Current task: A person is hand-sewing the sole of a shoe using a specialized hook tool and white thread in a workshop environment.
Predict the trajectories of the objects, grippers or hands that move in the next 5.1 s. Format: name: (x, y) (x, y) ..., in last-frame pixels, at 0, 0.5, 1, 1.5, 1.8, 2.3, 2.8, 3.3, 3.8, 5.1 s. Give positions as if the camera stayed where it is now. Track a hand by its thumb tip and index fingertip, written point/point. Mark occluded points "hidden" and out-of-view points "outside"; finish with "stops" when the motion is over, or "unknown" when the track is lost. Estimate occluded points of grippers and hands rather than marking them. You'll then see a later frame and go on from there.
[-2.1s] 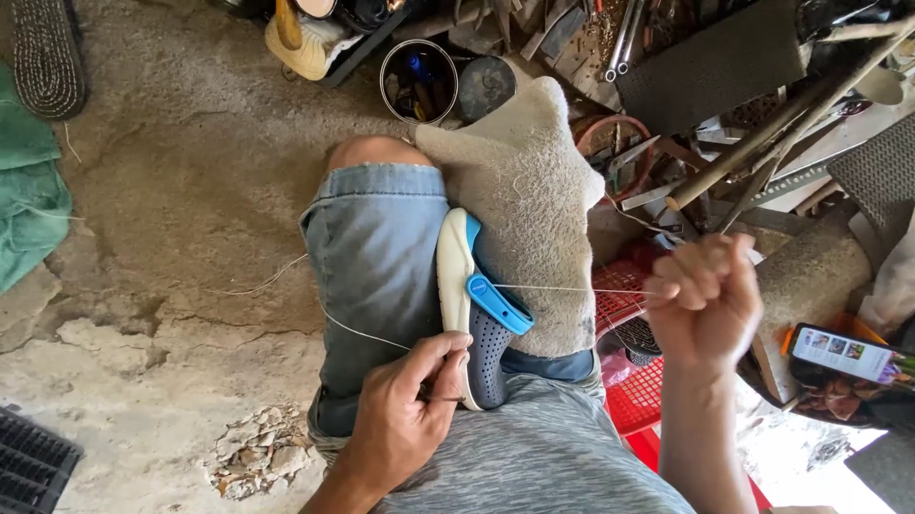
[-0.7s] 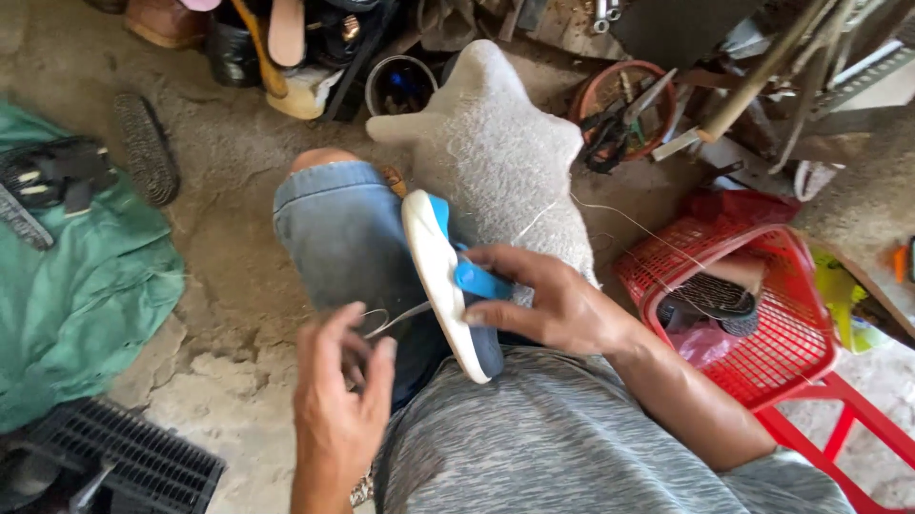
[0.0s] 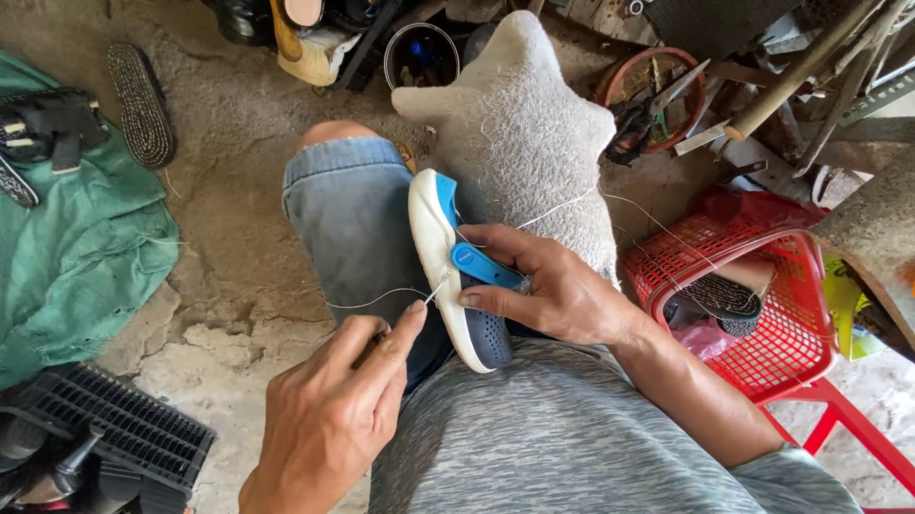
sewing hook awl: (422, 303) (407, 278) (424, 264) (393, 270) (398, 275) (406, 274) (413, 268) (420, 267) (413, 270) (356, 330)
white thread: (543, 216) (543, 216) (543, 216) (488, 281) (466, 252) (473, 251) (464, 246) (446, 257) (432, 264) (479, 246)
left hand: (396, 353)/(421, 306) (371, 323)/(406, 270) (398, 300)/(434, 260) (349, 294)/(394, 264) (359, 295)/(401, 265) (386, 291)/(411, 260) (387, 286)/(425, 272) (394, 290)/(429, 272) (420, 282)/(395, 284) (397, 327)/(368, 331)
right hand: (471, 299)/(452, 234) (439, 288)/(443, 222) (444, 285)/(449, 220) (605, 192)/(606, 183) (489, 264)/(476, 229) (498, 269)/(482, 255) (463, 259)/(443, 246) (480, 266)/(451, 238) (484, 248)/(424, 242) (539, 229)/(540, 182)

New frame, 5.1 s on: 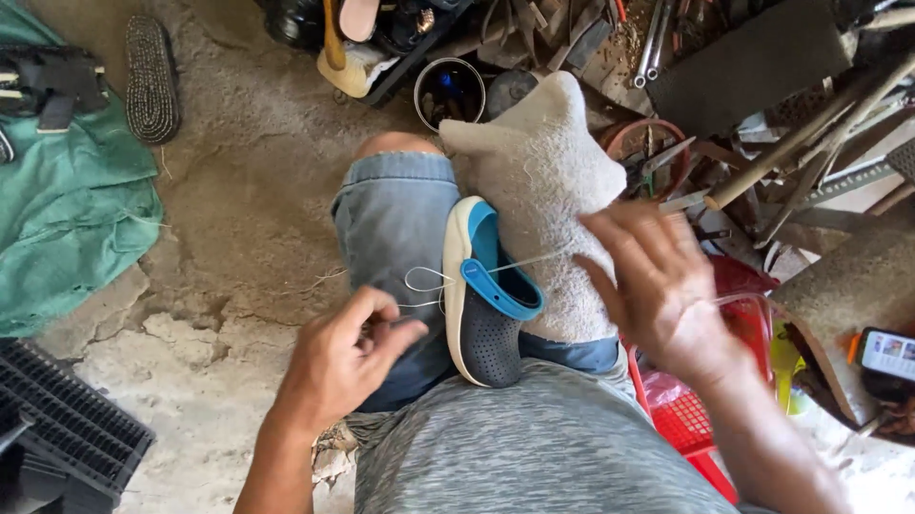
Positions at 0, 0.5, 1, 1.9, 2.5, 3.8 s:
sewing hook awl: (380, 333) (456, 360) (416, 324) (103, 434) (441, 299) hidden
white thread: (500, 268) (424, 305) (449, 277) (419, 264) (529, 264) (414, 326)
left hand: (421, 335)/(392, 335) (457, 335)/(430, 365) (450, 301)/(451, 292) (106, 402)/(99, 412) (491, 334)/(441, 279) (487, 360)/(498, 333)
right hand: (570, 259)/(580, 218) (454, 324)/(452, 258) (500, 318)/(497, 241) (509, 272)/(532, 271) (615, 258)/(630, 269) (513, 333)/(503, 286)

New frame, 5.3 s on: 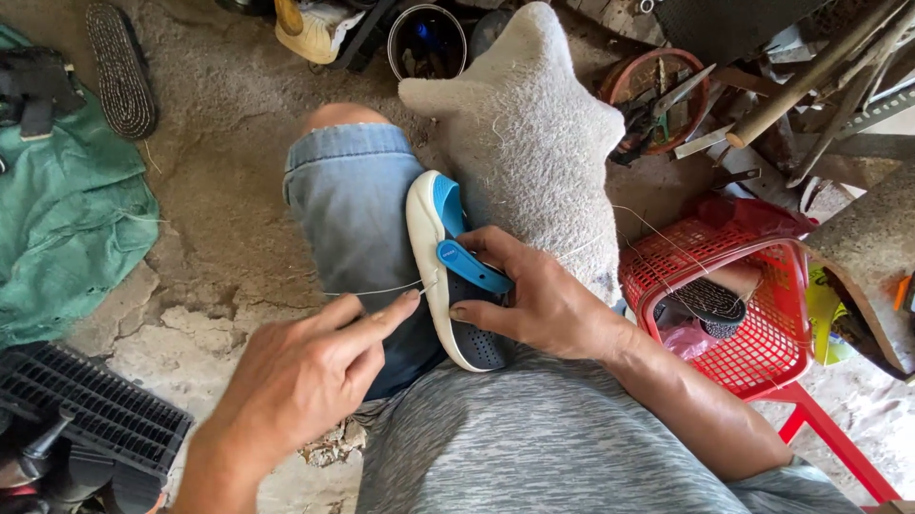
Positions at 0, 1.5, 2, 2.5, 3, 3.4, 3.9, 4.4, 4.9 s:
sewing hook awl: (413, 297) (405, 288) (415, 279) (420, 277) (422, 273) (421, 277) (290, 330) (416, 306) (420, 308)
white thread: (386, 290) (468, 271) (462, 258) (427, 262) (428, 257) (424, 267) (384, 291) (501, 241) (373, 276)
left hand: (370, 339)/(416, 297) (367, 307)/(398, 275) (380, 301)/(405, 269) (401, 290)/(409, 294) (403, 295)/(421, 296) (418, 289)/(406, 295) (335, 351)/(271, 369) (466, 344)/(395, 323) (417, 315)/(418, 313)
right hand: (455, 313)/(449, 251) (483, 264)/(486, 264) (522, 239)/(515, 255) (479, 256)/(460, 255) (502, 262)/(460, 234) (492, 254)/(432, 241) (514, 256)/(433, 240) (634, 177)/(611, 149) (447, 315)/(444, 218)

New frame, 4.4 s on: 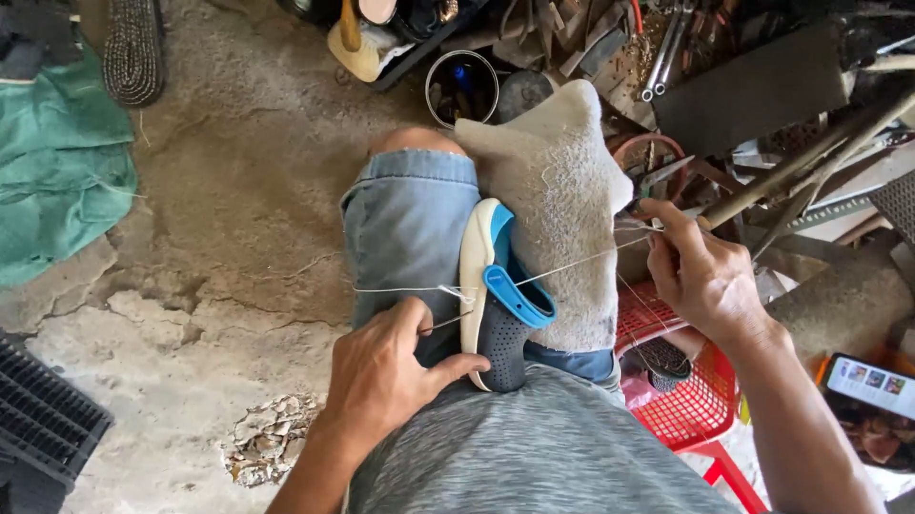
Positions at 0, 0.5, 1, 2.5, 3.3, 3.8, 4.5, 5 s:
sewing hook awl: (440, 326) (449, 328) (460, 331) (433, 373) (441, 373) (436, 335) (444, 336) (452, 321)
white thread: (536, 277) (421, 293) (445, 288) (520, 281) (558, 291) (437, 318) stops
left hand: (484, 368)/(418, 339) (455, 335)/(456, 333) (449, 302)/(446, 292) (447, 343)/(457, 327) (468, 348)/(469, 335) (417, 376)/(427, 334) (414, 369)/(442, 332) (415, 368)/(451, 320)
right hand: (655, 241)/(642, 214) (479, 339)/(492, 248) (500, 322)/(497, 251) (694, 259)/(678, 269) (643, 246)/(645, 273) (499, 339)/(515, 278) (489, 341)/(502, 284) (485, 337)/(494, 300)

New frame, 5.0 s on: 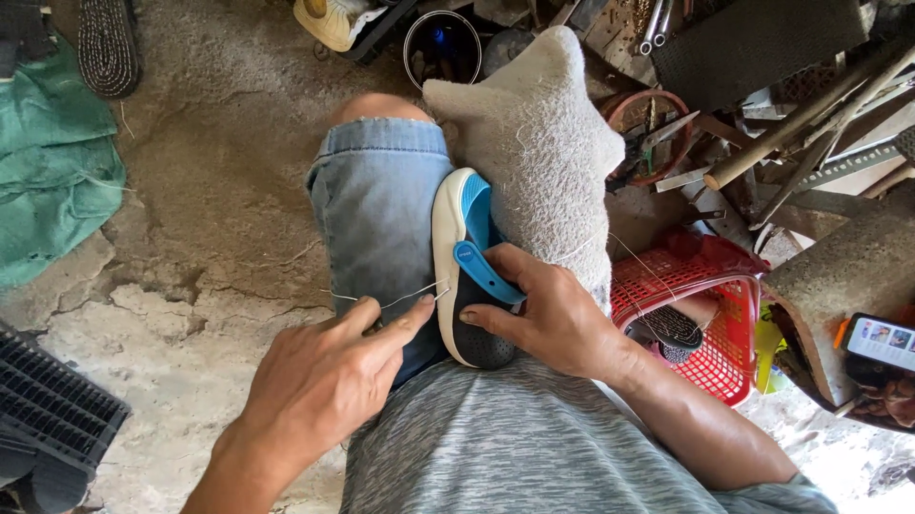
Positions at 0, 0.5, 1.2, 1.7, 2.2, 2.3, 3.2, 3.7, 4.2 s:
blue and navy clog with white sole: (475, 268) (474, 266) (463, 281) (463, 281) (461, 281) (465, 279) (468, 277) (462, 276) (476, 268)
sewing hook awl: (430, 300) (436, 297) (405, 288) (421, 285) (424, 284) (429, 282) (434, 287) (283, 308) (415, 293)
white thread: (405, 297) (405, 297) (528, 287) (479, 339) (410, 284) (414, 280) (423, 274) (374, 288) (489, 257)
left hand: (394, 350)/(430, 299) (410, 334)/(444, 288) (366, 298)/(396, 273) (397, 298)/(412, 273) (388, 301)/(416, 271) (391, 299)/(422, 268) (431, 297)/(420, 287) (330, 317)/(262, 285) (465, 337)/(394, 300)
right hand: (465, 314)/(476, 276) (466, 308)/(470, 281) (591, 255)/(580, 237) (601, 314)/(569, 324) (487, 268)/(491, 288) (480, 270)/(489, 289) (545, 259)/(452, 252) (513, 256)/(448, 250) (626, 195)/(621, 151)

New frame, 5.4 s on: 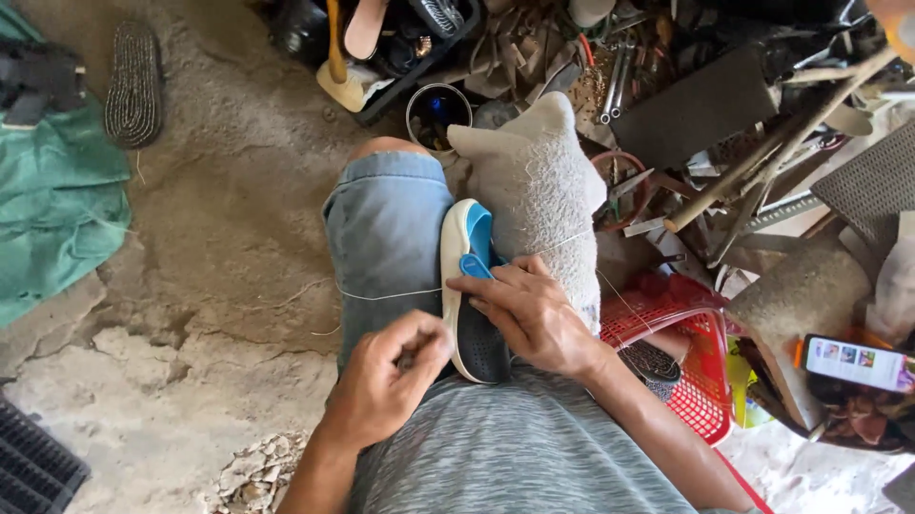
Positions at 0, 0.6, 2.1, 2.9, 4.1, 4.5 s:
blue and navy clog with white sole: (475, 291) (484, 294) (481, 280) (487, 271) (485, 283) (484, 268)
sewing hook awl: hidden (450, 336) (424, 343) (467, 385) (444, 392) (398, 346)
white thread: (407, 294) (442, 293) (435, 288) (553, 271) (394, 320) (557, 241)
left hand: (444, 339)/(437, 349) (440, 301)/(433, 287) (427, 309)/(423, 294) (479, 332)/(480, 316) (459, 346)/(462, 326) (416, 334)/(408, 306)
right hand: (481, 301)/(454, 277) (497, 293)/(489, 231) (548, 283)/(584, 310) (636, 250)/(645, 280) (513, 310)/(510, 250) (486, 313)/(502, 291)

